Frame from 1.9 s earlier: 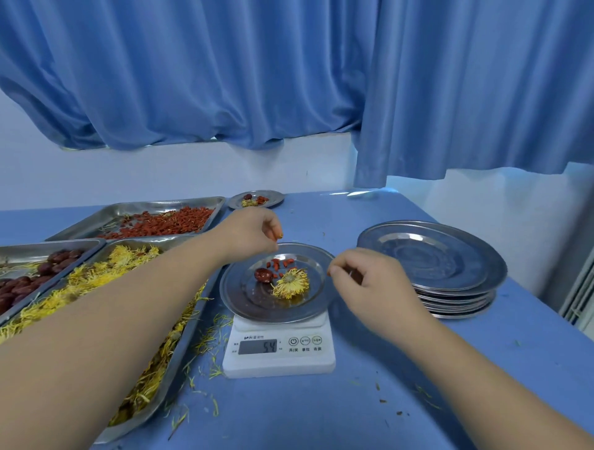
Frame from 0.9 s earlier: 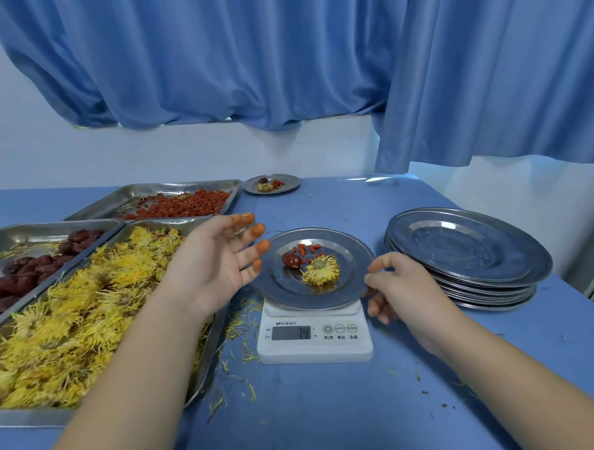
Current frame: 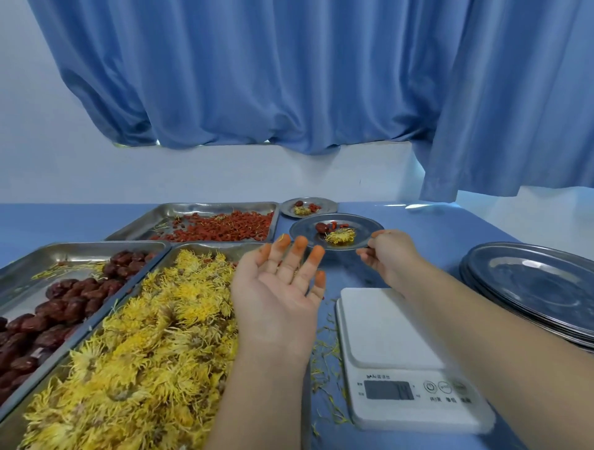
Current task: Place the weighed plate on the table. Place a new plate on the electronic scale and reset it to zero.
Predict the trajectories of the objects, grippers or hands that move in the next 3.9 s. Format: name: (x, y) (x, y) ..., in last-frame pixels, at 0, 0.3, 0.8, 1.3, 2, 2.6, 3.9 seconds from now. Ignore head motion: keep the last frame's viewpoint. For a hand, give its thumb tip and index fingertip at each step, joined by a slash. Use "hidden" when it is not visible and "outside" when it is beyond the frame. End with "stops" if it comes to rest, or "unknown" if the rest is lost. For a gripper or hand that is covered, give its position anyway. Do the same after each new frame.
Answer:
small round steel plate: (336, 231) (320, 227) (307, 232) (301, 231) (316, 236) stops
small round steel plate: (538, 283) (538, 283) (538, 283) (538, 283) (538, 283) (534, 282) (526, 275)
left hand: (274, 242)/(295, 235) (252, 246)/(280, 231) (243, 250)/(271, 232) (245, 248)/(272, 231) (346, 266)/(362, 271) (352, 276)/(365, 283) (360, 280)/(368, 288)
right hand: (372, 243)/(365, 236) (350, 232)/(343, 226) (329, 239)/(326, 234) (324, 240)/(323, 244) (508, 287)/(496, 276) (542, 317)/(529, 302) (561, 301)/(536, 288)

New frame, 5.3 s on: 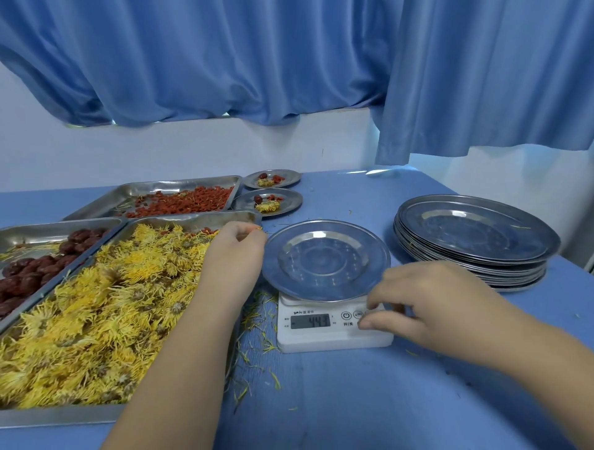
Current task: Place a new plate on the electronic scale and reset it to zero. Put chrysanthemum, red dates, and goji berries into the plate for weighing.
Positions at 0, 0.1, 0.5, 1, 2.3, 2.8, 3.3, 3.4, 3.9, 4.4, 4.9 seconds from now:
yellow dried chrysanthemum flower: hidden hidden hidden hidden hidden (167, 223) (327, 264) (325, 264) (319, 267) stops
left hand: (258, 227)/(264, 225) (259, 227)/(266, 224) (262, 228)/(270, 226) (266, 230)/(277, 231) (150, 265)/(151, 255) (154, 210)/(170, 209) (327, 242)/(326, 252) (326, 233)/(312, 255) (205, 237)/(204, 237) (194, 243)/(189, 253) (175, 218)/(181, 235)
right hand: (359, 322)/(367, 311) (369, 335)/(363, 300) (363, 339)/(365, 310) (353, 307)/(371, 310) (331, 279)/(377, 299) (336, 274)/(382, 294) (346, 261)/(392, 284) (347, 261)/(394, 285) (333, 271)/(383, 291) (332, 274)/(382, 293) (331, 276)/(380, 295)

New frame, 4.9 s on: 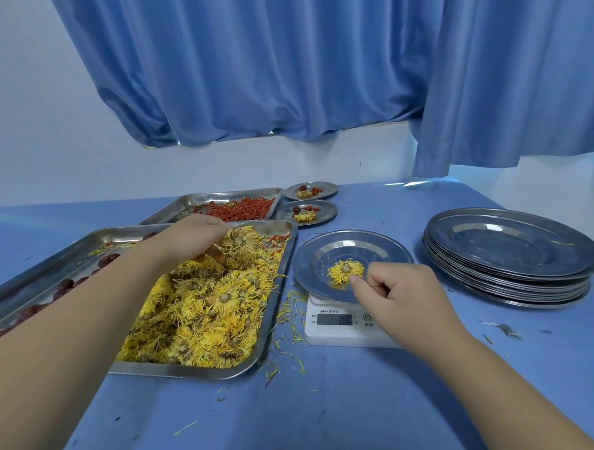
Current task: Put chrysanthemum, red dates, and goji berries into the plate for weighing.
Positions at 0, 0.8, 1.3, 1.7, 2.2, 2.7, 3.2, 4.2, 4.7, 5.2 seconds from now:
yellow dried chrysanthemum flower: hidden hidden (230, 257) (318, 227) (338, 259) stops
dried red date: hidden hidden hidden hidden hidden hidden hidden (135, 244) (294, 244) (320, 270)
left hand: (225, 225)/(229, 240) (228, 242)/(222, 248) (240, 264)/(238, 270) (322, 229)/(326, 236) (296, 227)/(305, 239) (141, 214)/(149, 232) (101, 290)/(118, 285) (130, 241)/(140, 239) (294, 241)/(304, 237) (320, 234)/(323, 230)
right hand: (352, 279)/(394, 297) (350, 282)/(392, 299) (354, 277)/(394, 297) (374, 262)/(413, 285) (353, 277)/(395, 297) (256, 285)/(266, 297) (257, 298)/(263, 311) (286, 272)/(293, 294) (373, 227)/(366, 238) (366, 226)/(358, 237)

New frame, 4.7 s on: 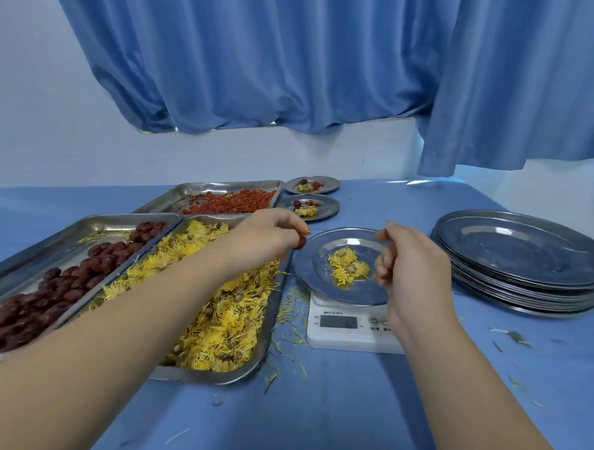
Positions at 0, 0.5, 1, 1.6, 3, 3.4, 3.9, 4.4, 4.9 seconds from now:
dried red date: (299, 240) (324, 268) stops
pinch of red goji berries: hidden hidden hidden hidden (284, 190) (373, 231) (375, 225) (383, 219) (384, 232)
left hand: (299, 237)/(310, 234) (327, 231)/(330, 227) (232, 181)/(236, 188) (241, 202)/(241, 208) (283, 192)/(290, 187) (371, 227)/(384, 225) (379, 232)/(385, 227) (383, 225)/(394, 219) (389, 242)/(401, 231)
right hand: (385, 226)/(378, 238) (377, 225)/(370, 236) (340, 171)/(338, 181) (343, 184)/(341, 196) (361, 167)/(359, 177) (379, 147)/(374, 156) (398, 128)/(392, 141) (429, 182)/(430, 204) (444, 246)/(446, 263)

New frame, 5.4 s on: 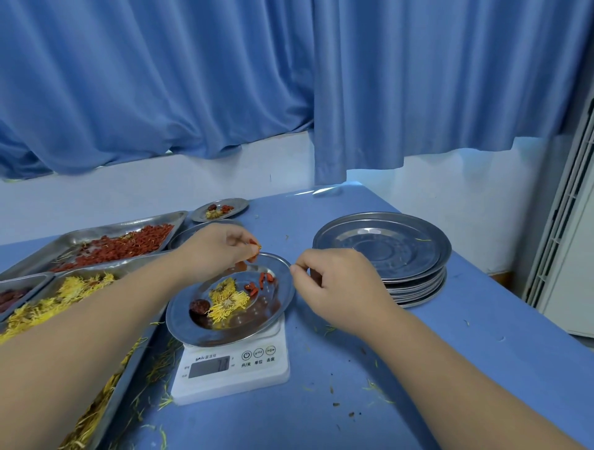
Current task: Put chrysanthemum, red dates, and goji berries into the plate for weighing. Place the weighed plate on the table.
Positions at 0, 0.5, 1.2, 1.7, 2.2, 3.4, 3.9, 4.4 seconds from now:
small round steel plate: (231, 299) (231, 299) (231, 299) (232, 298) (227, 279) (269, 211) (264, 205) (251, 201)
yellow dried chrysanthemum flower: (228, 305) (228, 305) (228, 305) (228, 305) (224, 286) (266, 215) (259, 208) (248, 204)
yellow dried chrysanthemum flower: (223, 290) (223, 290) (223, 290) (223, 290) (222, 272) (268, 210) (262, 205) (250, 201)
dried red date: (200, 306) (200, 306) (200, 306) (200, 306) (197, 288) (252, 214) (247, 207) (236, 204)
pinch of red goji berries: (260, 282) (260, 282) (260, 282) (260, 282) (258, 268) (287, 213) (276, 207) (263, 203)
left hand: (258, 245)/(260, 251) (247, 251)/(263, 253) (168, 247)/(178, 246) (146, 242)/(157, 240) (114, 201)/(124, 198) (83, 208)/(115, 194) (65, 211)/(109, 188) (67, 210)/(111, 187)
right hand: (291, 264)/(301, 279) (291, 267)/(300, 282) (285, 280)/(294, 288) (287, 296)/(292, 293) (285, 284)/(296, 281) (289, 216)/(291, 208) (275, 213)/(278, 206) (263, 202)/(263, 197)

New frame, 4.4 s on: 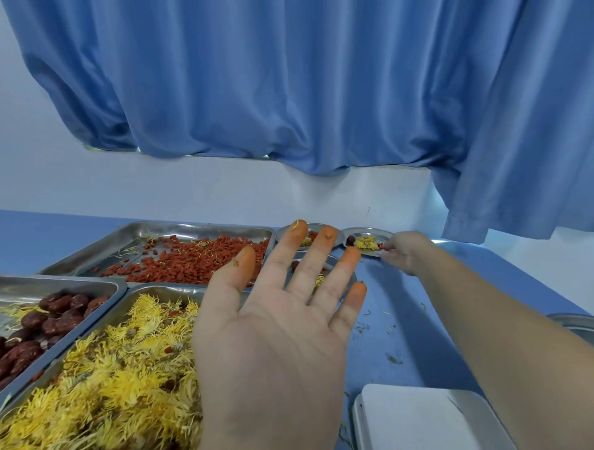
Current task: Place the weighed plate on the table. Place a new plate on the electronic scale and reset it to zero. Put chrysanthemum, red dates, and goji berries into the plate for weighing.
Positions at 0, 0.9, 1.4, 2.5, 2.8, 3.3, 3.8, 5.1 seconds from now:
small round steel plate: (370, 242) (385, 248) stops
yellow dried chrysanthemum flower: (367, 245) (378, 251) stops
dried red date: (351, 240) (361, 246) stops
pinch of red goji berries: (381, 247) (399, 252) stops
left hand: (254, 244)/(320, 214) (449, 350)/(496, 374) (427, 350)/(479, 378) (311, 405)/(337, 390) (310, 413)/(333, 392) (310, 415)/(341, 410) (315, 415)/(342, 407) outside/(365, 448)
right hand: (385, 247)/(386, 240) outside outside outside outside outside outside outside

